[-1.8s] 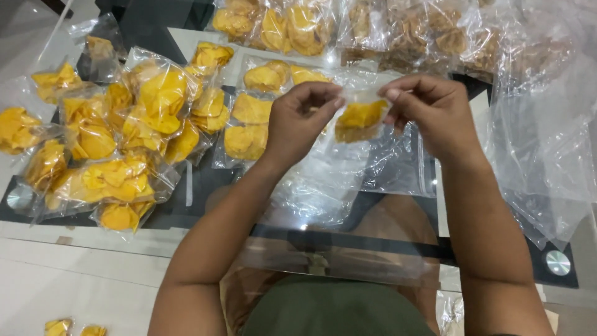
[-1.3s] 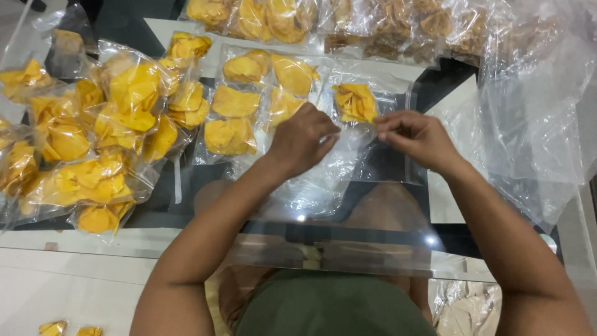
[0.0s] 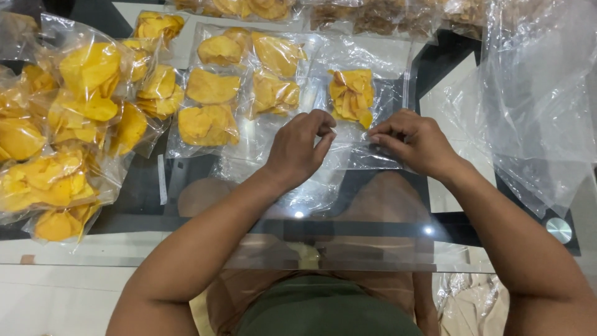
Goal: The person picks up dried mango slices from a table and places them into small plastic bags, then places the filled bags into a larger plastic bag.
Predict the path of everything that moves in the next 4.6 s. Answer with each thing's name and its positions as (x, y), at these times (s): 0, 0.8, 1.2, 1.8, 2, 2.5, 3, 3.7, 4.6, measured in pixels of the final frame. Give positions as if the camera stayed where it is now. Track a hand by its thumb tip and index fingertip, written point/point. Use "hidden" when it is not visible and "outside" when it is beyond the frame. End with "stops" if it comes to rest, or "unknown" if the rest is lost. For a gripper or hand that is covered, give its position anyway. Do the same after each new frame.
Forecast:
small bag of mango pieces: (352, 100) (352, 100) (353, 99) (357, 102) (356, 102) (355, 102) (353, 100) (351, 103) (349, 116)
left hand: (329, 137)/(330, 126) (333, 134)/(338, 125) (335, 133)/(338, 129) (340, 141)/(341, 137) (335, 137)/(340, 134) (331, 136)/(333, 135) (334, 141)/(333, 136) (338, 128)/(336, 127) (331, 124)/(329, 115)
right hand: (372, 138)/(370, 133) (379, 140)/(377, 125) (381, 134)/(380, 128) (378, 140)/(379, 137) (382, 139)/(376, 132) (380, 139)/(372, 133) (369, 142)/(369, 135) (374, 133)/(372, 126) (377, 126)/(373, 122)

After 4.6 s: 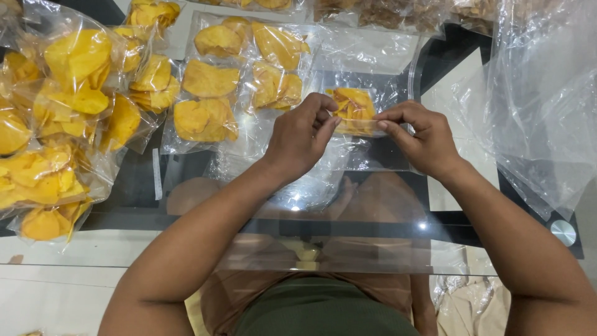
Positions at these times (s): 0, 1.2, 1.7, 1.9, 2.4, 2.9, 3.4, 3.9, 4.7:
small bag of mango pieces: (354, 111) (362, 120) (461, 49) (444, 60) (416, 73) (435, 112) (407, 123) (427, 102) (350, 118)
large plastic bag holding mango packets: (293, 91) (293, 91) (293, 91) (293, 91) (300, 80) (298, 85) (296, 88) (293, 87) (287, 101)
left hand: (335, 119)/(333, 110) (369, 148)/(362, 130) (222, 36)/(213, 23) (214, 41)/(210, 33) (219, 38)/(207, 24) (363, 129)/(352, 120) (381, 149)/(359, 130) (377, 120)/(382, 114) (378, 147)/(395, 138)
right hand: (381, 122)/(377, 118) (379, 132)/(381, 129) (487, 56)/(482, 61) (466, 64)/(464, 70) (446, 75)/(443, 85) (474, 104)/(467, 110) (439, 110)/(434, 117) (462, 101)/(456, 107) (389, 124)/(391, 132)

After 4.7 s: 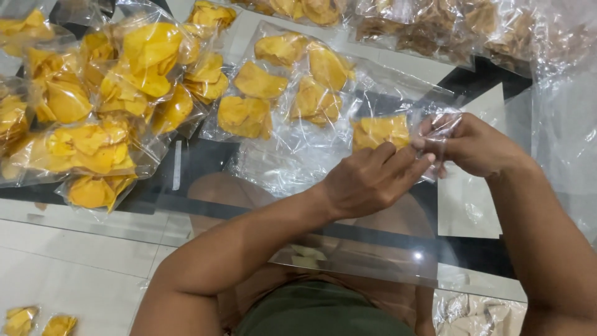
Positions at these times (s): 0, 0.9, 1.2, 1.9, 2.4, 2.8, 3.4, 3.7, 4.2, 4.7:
small bag of mango pieces: (381, 133) (321, 132) (306, 148) (313, 147) (306, 153) (307, 147) stops
large plastic bag holding mango packets: (326, 110) (322, 121) (327, 125) (330, 123) (327, 128) (326, 130) (327, 132) (331, 133) (341, 133) (339, 133)
left hand: (409, 162)/(428, 155) (334, 111)/(329, 72) (296, 129)/(297, 89) (310, 137)/(304, 94) (329, 148)/(325, 102) (327, 152)/(329, 112) (328, 161)/(335, 119) (328, 157)/(337, 117) (342, 159)/(356, 115) (342, 187)/(340, 196)
right hand: (416, 144)/(417, 151) (349, 140)/(355, 145) (340, 159)/(335, 159) (344, 139)/(348, 155) (327, 153)/(332, 169) (333, 151)/(354, 128) (347, 139)/(337, 111) (350, 131)/(343, 99) (440, 167)/(430, 141) (453, 70)/(457, 74)

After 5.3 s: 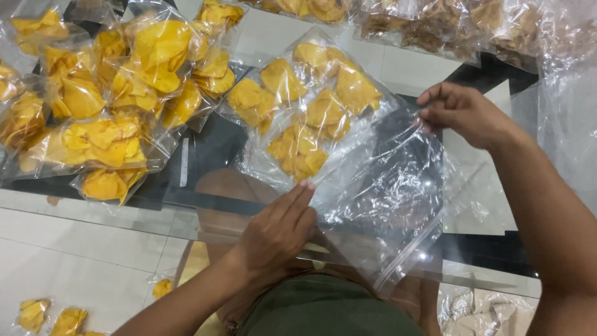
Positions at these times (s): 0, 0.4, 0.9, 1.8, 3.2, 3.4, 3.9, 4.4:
small bag of mango pieces: (298, 151) (291, 161) (294, 164) (295, 158) (291, 150) (290, 150) (287, 144) hidden
large plastic bag holding mango packets: (340, 152) (334, 164) (328, 155) (322, 127) (323, 126) (323, 124) (321, 120) (342, 103)
left hand: (318, 212)/(312, 214) (295, 225)/(292, 223) (274, 210)/(269, 205) (258, 141)/(267, 146) (255, 148)/(280, 128) (258, 155)/(276, 127) (259, 152)/(269, 125) (255, 119)/(264, 101)
right hand: (425, 113)/(419, 108) (423, 143)/(414, 126) (438, 175)/(412, 133) (405, 123)/(400, 120) (395, 120)/(375, 107) (392, 123)/(373, 107) (387, 147)/(375, 111) (402, 110)/(402, 89)

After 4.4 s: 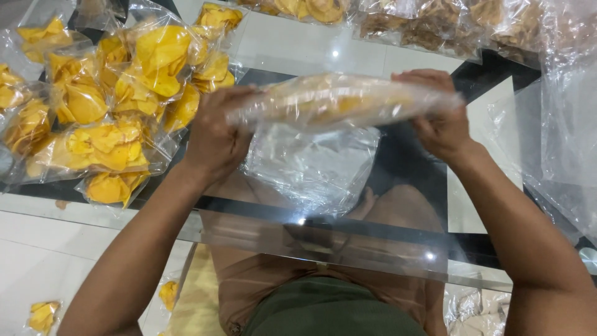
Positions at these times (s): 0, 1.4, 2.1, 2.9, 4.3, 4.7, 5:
large plastic bag holding mango packets: (338, 101) outside outside outside stops
large empty clear plastic bag: hidden hidden hidden (588, 104) (500, 80) (407, 103) (375, 124)
left hand: (253, 118)/(263, 101) (248, 21)/(253, 19) outside (302, 48)/(313, 68) (309, 94)/(301, 61) (266, 84)/(266, 44) (256, 46)/(234, 2)
right hand: (400, 108)/(399, 87) (409, 49)/(412, 19) outside (553, 51)/outside (503, 81)/(481, 52) outside/(550, 22) (496, 94)/(501, 68)

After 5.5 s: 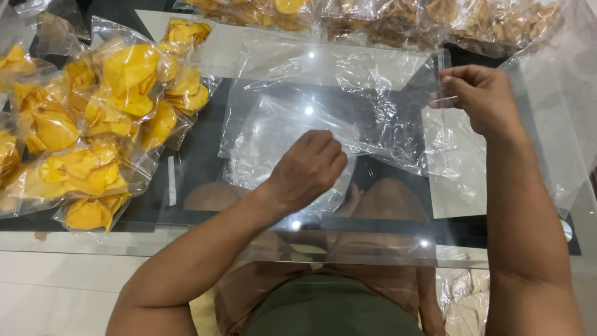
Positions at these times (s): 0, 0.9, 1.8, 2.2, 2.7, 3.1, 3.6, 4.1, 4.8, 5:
small bag of large mango slices: (132, 75) (132, 75) (132, 75) (129, 71) (226, 52) (340, 130) (352, 151) (350, 150) (349, 155) (349, 156)
left hand: (329, 151)/(331, 163) (311, 144)/(318, 163) (329, 139)/(311, 120) (168, 91)/(111, 51) (215, 56)/(216, 42) (325, 118)/(334, 116) (351, 107)/(350, 107) (339, 107)/(345, 102) (332, 103)/(324, 100) (334, 105)/(325, 100)
right hand: (444, 78)/(438, 78) (447, 67)/(432, 101) (443, 131)/(426, 134) (446, 104)/(451, 116) (428, 81)/(426, 86) (365, 118)/(358, 108) (376, 110)/(372, 98) (370, 110)/(367, 99) (377, 109)/(377, 90) (378, 113)/(377, 88)

